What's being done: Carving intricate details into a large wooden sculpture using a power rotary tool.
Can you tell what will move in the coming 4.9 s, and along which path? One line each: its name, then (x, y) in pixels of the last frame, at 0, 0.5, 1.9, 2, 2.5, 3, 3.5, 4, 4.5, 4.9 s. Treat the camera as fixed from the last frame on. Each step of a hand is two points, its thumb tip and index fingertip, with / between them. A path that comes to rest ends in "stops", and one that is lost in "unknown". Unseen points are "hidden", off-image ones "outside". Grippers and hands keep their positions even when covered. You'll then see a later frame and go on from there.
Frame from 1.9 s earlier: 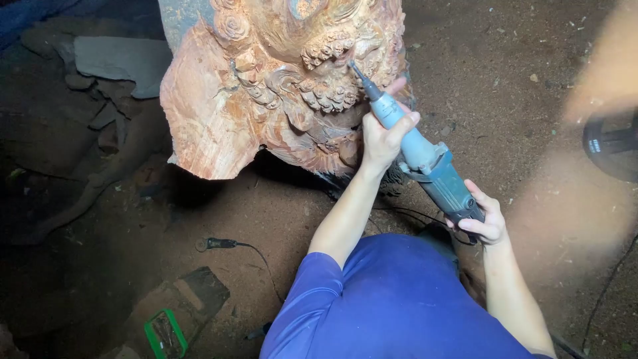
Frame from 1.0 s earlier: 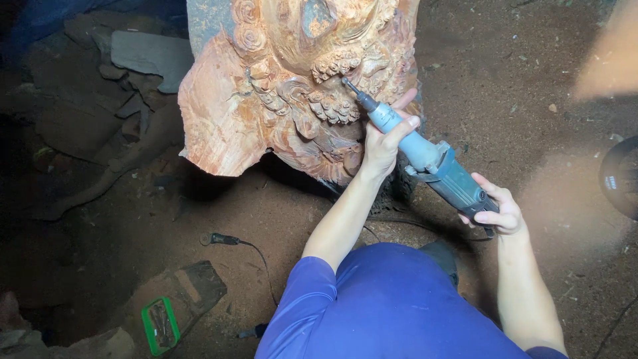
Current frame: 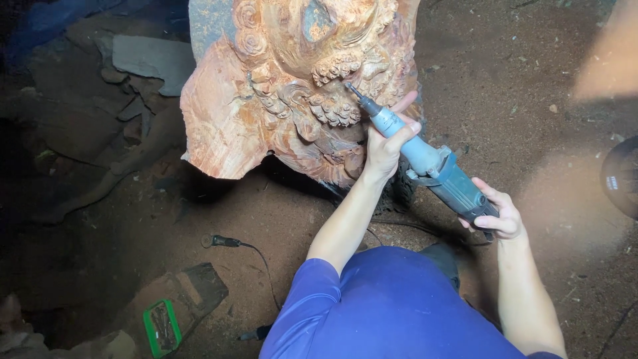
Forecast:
left hand: (417, 127)/(415, 128) (412, 127)/(406, 129) (431, 125)/(422, 124) (429, 125)/(420, 124) (421, 128)/(415, 128) (426, 127)/(418, 128) (427, 119)/(424, 120) stops

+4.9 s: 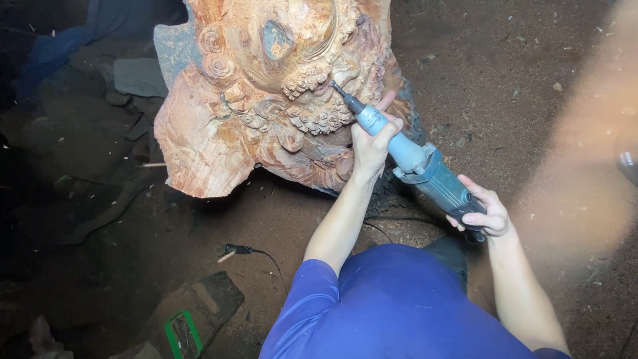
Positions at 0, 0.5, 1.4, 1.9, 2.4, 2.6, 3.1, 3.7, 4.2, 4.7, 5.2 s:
left hand: (406, 119)/(402, 118) (407, 124)/(398, 120) (390, 133)/(388, 133) (387, 130)/(386, 135) (389, 127)/(384, 130) (387, 128)/(385, 130) (385, 128)/(384, 130) (384, 129)/(382, 129) (386, 133)/(381, 136) (388, 134)/(386, 138) (388, 133)/(387, 134)
right hand: (465, 222)/(463, 179) (467, 223)/(463, 181) (475, 222)/(467, 179) (479, 223)/(471, 179) (477, 223)/(472, 178) (476, 223)/(472, 177) (478, 223)/(474, 177) (478, 223)/(474, 177) (481, 226)/(477, 180) stops

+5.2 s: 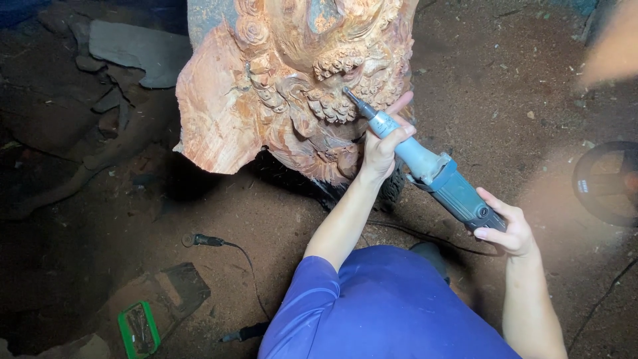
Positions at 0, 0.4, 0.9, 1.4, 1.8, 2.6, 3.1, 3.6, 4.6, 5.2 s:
teal and grey rotary die grinder: (432, 172) (431, 173) (435, 172) (438, 173) (470, 164) (501, 134) (465, 158) (453, 155) (463, 158) (461, 155)
left hand: (411, 130)/(408, 131) (409, 133)/(407, 136) (411, 130)/(407, 130) (414, 137)/(414, 138) (441, 134)/(448, 136) (451, 105)/(451, 106) (440, 120)/(440, 123) (425, 113)/(430, 116) (438, 112)/(441, 121) (433, 111)/(436, 118)
right hand: (476, 234)/(479, 190) (479, 235)/(479, 192) (480, 232)/(481, 188) (490, 228)/(483, 184) (540, 202)/(513, 162) (584, 158)/(546, 122) (520, 199)/(506, 161) (512, 204)/(500, 165) (513, 208)/(503, 167) (516, 205)/(499, 163)

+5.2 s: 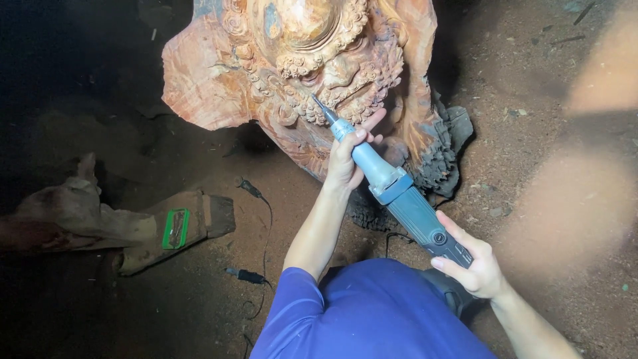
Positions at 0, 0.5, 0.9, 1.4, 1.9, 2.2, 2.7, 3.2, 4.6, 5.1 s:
left hand: (366, 132)/(369, 140) (368, 133)/(372, 138) (370, 134)/(370, 137) (373, 131)/(375, 138) (370, 133)/(373, 138) (369, 133)/(372, 136) (365, 132)/(368, 136) (365, 132)/(370, 136) (352, 131)/(356, 130) (354, 130)/(360, 133)
right hand: (436, 262)/(442, 215) (439, 262)/(443, 216) (442, 263)/(446, 216) (444, 272)/(450, 223) (441, 273)/(447, 223) (438, 272)/(444, 223) (436, 272)/(446, 224) (435, 273)/(444, 225) (443, 282)/(464, 237) (445, 287)/(465, 243)

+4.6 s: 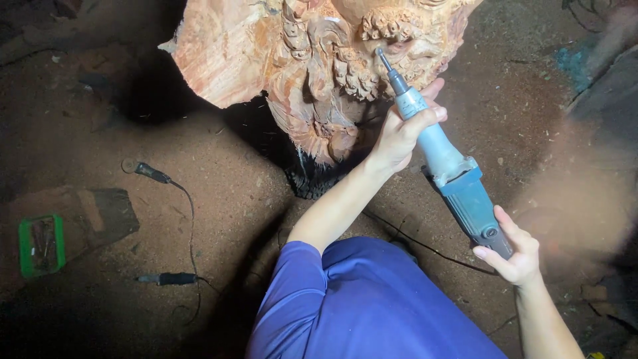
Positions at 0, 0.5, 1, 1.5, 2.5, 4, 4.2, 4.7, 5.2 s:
teal and grey rotary die grinder: (453, 173) (457, 174) (459, 175) (460, 177) (455, 181) stops
left hand: (441, 115)/(440, 114) (443, 113)/(444, 117) (443, 115)/(444, 116) (443, 117)/(443, 119) (444, 121)/(443, 121) (451, 122)/(449, 122) (451, 120)/(445, 117) (452, 118)/(445, 118) (448, 123)/(448, 128)
right hand: (479, 251)/(500, 210) (483, 256)/(505, 216) (488, 256)/(510, 214) (487, 257)/(510, 217) (479, 261)/(501, 222) (466, 262)/(491, 225) (463, 262)/(487, 226) (462, 264)/(484, 228) (471, 261)/(493, 225)

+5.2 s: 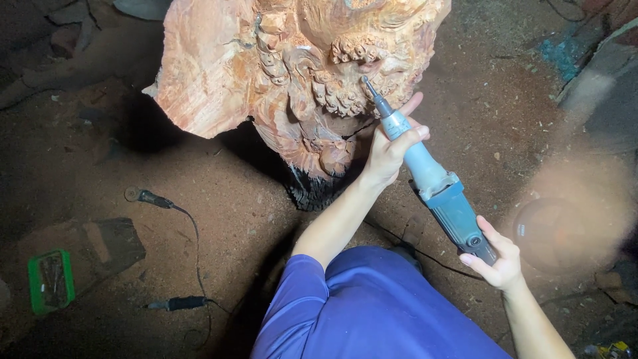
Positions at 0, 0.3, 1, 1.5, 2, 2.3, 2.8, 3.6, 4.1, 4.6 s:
teal and grey rotary die grinder: (437, 187) (436, 187) (435, 185) (436, 188) (440, 189) (438, 189) (439, 187) (449, 188) stops
left hand: (423, 131)/(423, 135) (424, 130)/(422, 134) (419, 130)/(419, 132) (421, 134)/(418, 137) (422, 135)/(420, 140) (421, 134)/(418, 139) (423, 133)/(420, 136) (433, 130)/(430, 130) (437, 127)/(433, 127) (438, 125)/(434, 124)
right hand: (464, 258)/(481, 220) (463, 258)/(481, 220) (466, 256)/(482, 218) (467, 259)/(483, 221) (472, 262)/(488, 223) (471, 262)/(486, 223) (470, 261)/(486, 223) (477, 260)/(494, 221) stops

